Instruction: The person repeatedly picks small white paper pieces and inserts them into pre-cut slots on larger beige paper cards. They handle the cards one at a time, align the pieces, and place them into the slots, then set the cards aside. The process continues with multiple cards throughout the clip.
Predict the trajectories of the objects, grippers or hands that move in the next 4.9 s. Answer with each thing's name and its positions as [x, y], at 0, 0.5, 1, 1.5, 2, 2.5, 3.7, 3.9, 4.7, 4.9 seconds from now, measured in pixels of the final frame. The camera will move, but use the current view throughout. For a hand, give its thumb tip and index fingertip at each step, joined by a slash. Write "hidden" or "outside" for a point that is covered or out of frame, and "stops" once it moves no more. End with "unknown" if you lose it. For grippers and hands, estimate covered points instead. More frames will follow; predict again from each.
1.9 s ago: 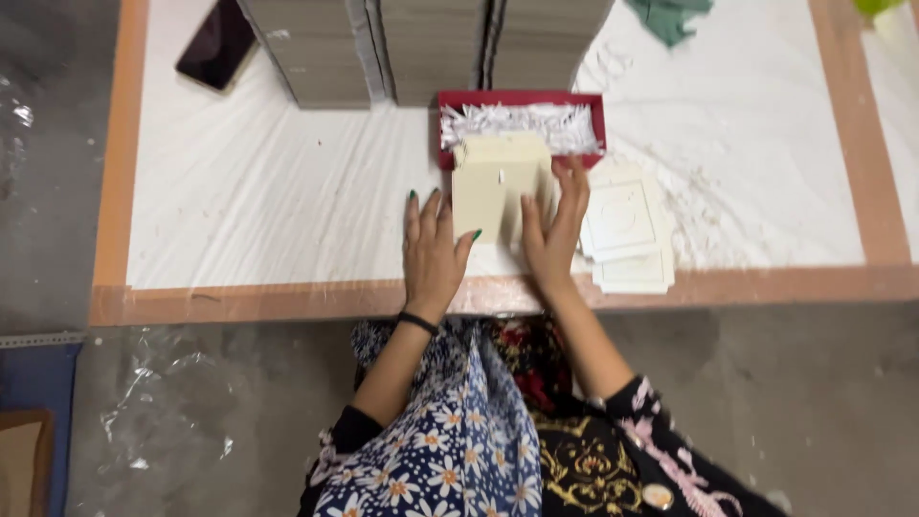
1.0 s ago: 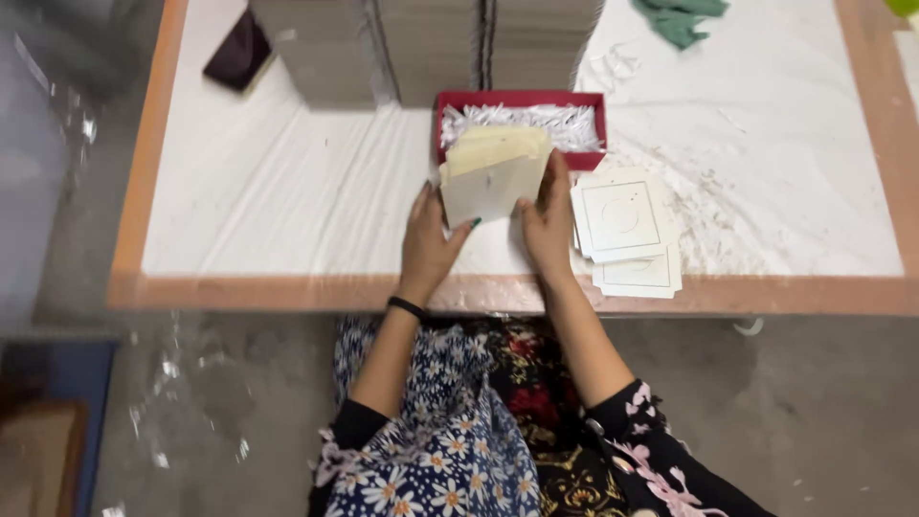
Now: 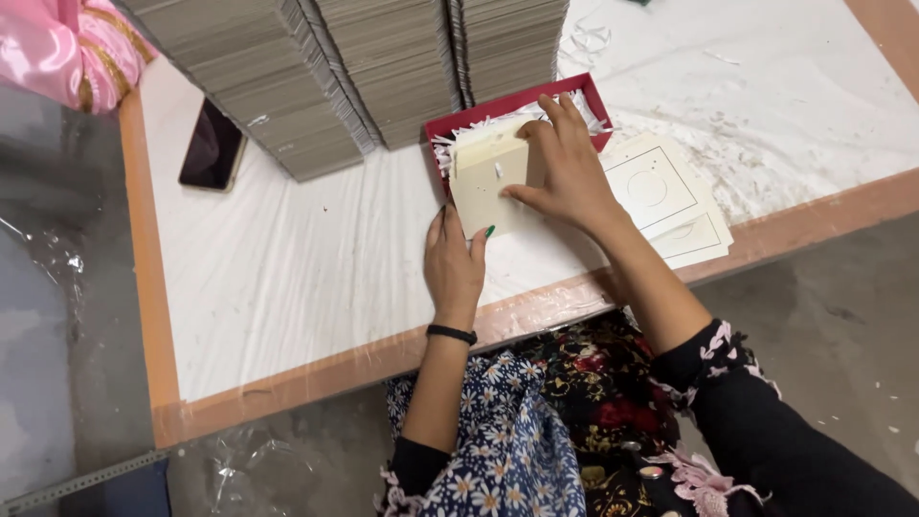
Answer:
stack of beige cards: [492, 175] [489, 183] [494, 183] [491, 186] [502, 179] [509, 191] [493, 219] stops
small white paper strip: hidden hidden hidden hidden hidden hidden hidden [536, 107] [523, 253] [524, 258]
left hand: [485, 230]/[450, 201] [482, 230]/[449, 204] [482, 232]/[454, 201] [479, 228]/[451, 201] [481, 227]/[453, 207] [473, 229]/[456, 211] [463, 221]/[454, 213] [456, 220]/[445, 211] [516, 274]/[517, 269] [521, 279]/[520, 277]
right hand: [506, 191]/[527, 132] [507, 193]/[524, 143] [513, 196]/[526, 153] [507, 193]/[524, 150] [538, 185]/[568, 145] [542, 198]/[539, 163] [543, 115]/[552, 115] [550, 114]/[546, 112] [527, 260]/[530, 266] [535, 263]/[530, 266]

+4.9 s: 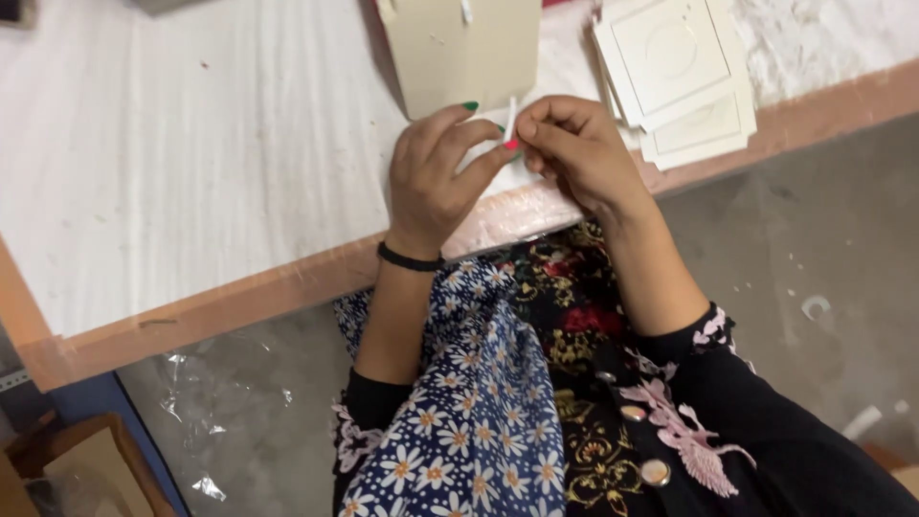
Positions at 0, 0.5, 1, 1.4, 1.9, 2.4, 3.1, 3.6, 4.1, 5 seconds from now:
beige card with printed square and circle: [669, 53] [669, 53] [669, 53] [669, 53] [669, 53] [669, 53] [669, 53] [666, 78] [666, 129] [524, 189]
small white paper strip: [511, 121] [525, 145] [512, 173] [510, 173] [508, 173] [506, 173] [511, 177] hidden hidden [526, 217]
left hand: [504, 154]/[504, 151] [510, 175]/[517, 166] [514, 176]/[505, 147] [509, 176]/[511, 163] [505, 182]/[504, 170] [498, 171]/[494, 164] [510, 173]/[506, 167] [506, 172]/[514, 153] [510, 191]/[504, 165] [488, 217]/[497, 192]
right hand: [524, 128]/[516, 132] [528, 146]/[522, 147] [513, 176]/[512, 170] [519, 167]/[518, 160] [502, 193]/[502, 167] [511, 183]/[513, 174] [509, 185]/[515, 175] [672, 23]/[676, 24] [728, 35]/[733, 43] [532, 226]/[535, 219]

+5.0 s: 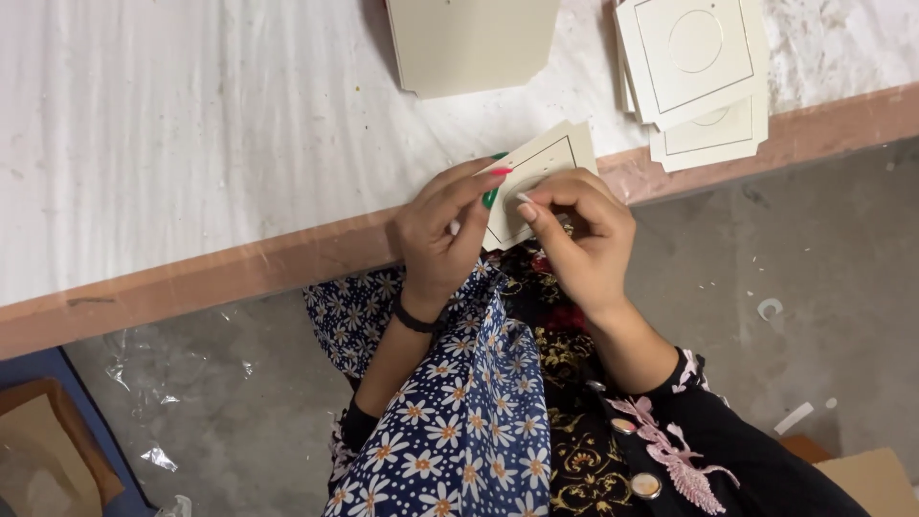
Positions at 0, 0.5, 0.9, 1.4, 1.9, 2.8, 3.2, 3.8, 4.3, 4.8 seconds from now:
beige card with printed square and circle: [536, 172] [540, 171] [537, 173] [550, 202] [565, 193] [487, 154] [494, 183] [528, 214] [525, 224] [493, 221]
small white paper strip: [523, 198] [512, 205] [518, 191] [541, 213] [538, 222] [534, 238] [531, 241] [524, 252] [532, 248] [520, 270]
left hand: [480, 194]/[494, 169] [497, 194]/[494, 185] [491, 196]/[493, 178] [506, 229]/[513, 216] [513, 242]/[525, 233] [527, 234]/[505, 224] [510, 241]/[487, 236] [514, 251]/[495, 248] [519, 248]/[505, 242] [511, 273]/[482, 273]
right hand: [529, 209]/[533, 201] [514, 203]/[519, 198] [523, 201]/[523, 194] [548, 219]/[554, 218] [550, 222]/[555, 220] [542, 239]/[546, 230] [524, 263]/[529, 235] [539, 252]/[542, 243] [546, 254]/[547, 257] [516, 305]/[523, 259]

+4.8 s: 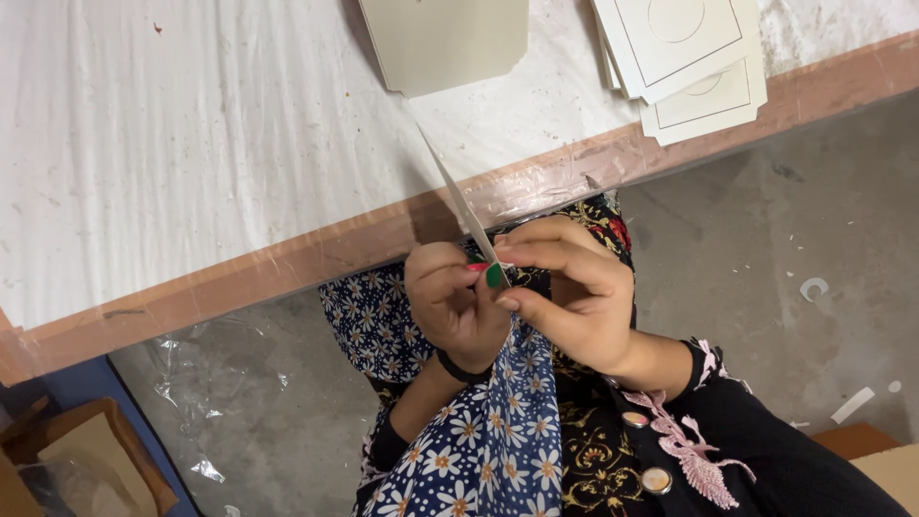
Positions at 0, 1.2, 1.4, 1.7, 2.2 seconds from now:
beige card with printed square and circle: [470, 218] [477, 237] [463, 241] [457, 246] [456, 238]
right hand: [502, 300]/[505, 254] [509, 269]/[508, 265] [494, 301]/[503, 269] [505, 285]/[515, 267] [521, 259]/[528, 246]

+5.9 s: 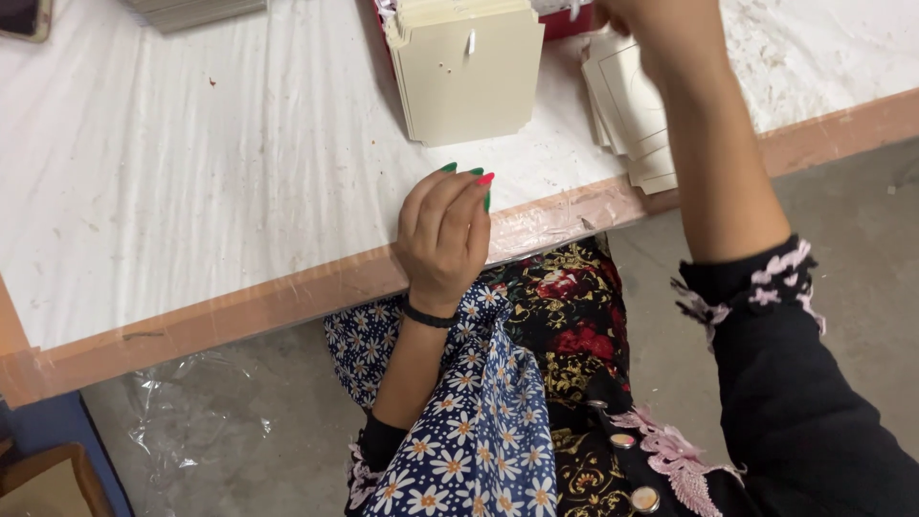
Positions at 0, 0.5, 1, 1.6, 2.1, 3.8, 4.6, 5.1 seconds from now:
beige card with printed square and circle: [635, 89] [635, 89] [635, 89] [635, 89] [635, 89] hidden [565, 197] [569, 198]
small white paper strip: [576, 10] [509, 202] [506, 214] [504, 229] [496, 227] hidden [525, 227] [524, 229]
left hand: [475, 195]/[479, 179] [520, 230]/[517, 228] [516, 231]/[509, 217] [503, 229]/[496, 217] [494, 224]/[490, 211] [470, 215]/[447, 166] [508, 215]/[516, 198] [511, 216]/[510, 211]
right hand: outside [516, 214]/[509, 216] [518, 222]/[513, 210] [504, 240]/[500, 219] [495, 232]/[488, 211] unknown

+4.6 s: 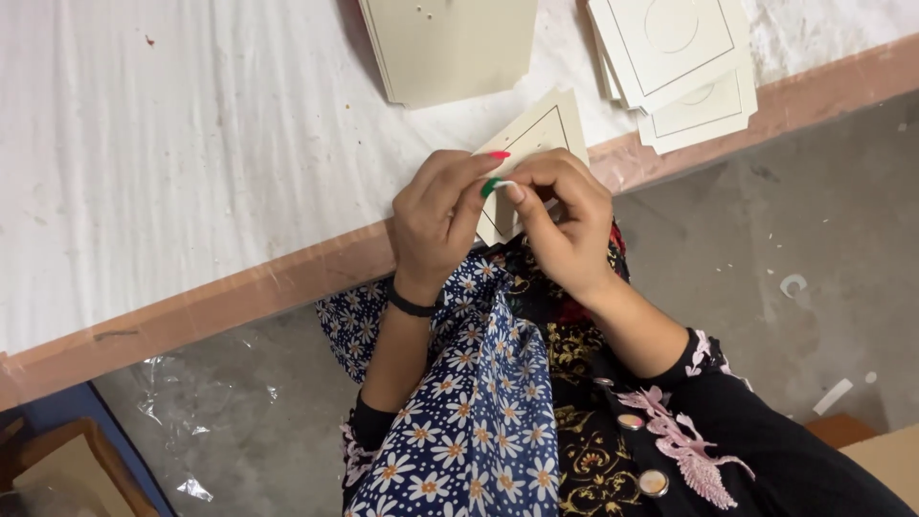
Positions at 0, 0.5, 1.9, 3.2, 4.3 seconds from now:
beige card with printed square and circle: [528, 151] [527, 152] [514, 135] [459, 123] [431, 152]
small white paper strip: [504, 184] [502, 187] [537, 173] [470, 189] [474, 206]
left hand: [485, 171]/[491, 152] [487, 172]/[486, 167] [510, 207]/[517, 196] [460, 181]/[444, 182] [463, 202]/[444, 195]
right hand: [513, 185]/[517, 180] [502, 191]/[507, 179] [547, 178]/[544, 171] [487, 193]/[484, 183] [479, 215]/[480, 199]

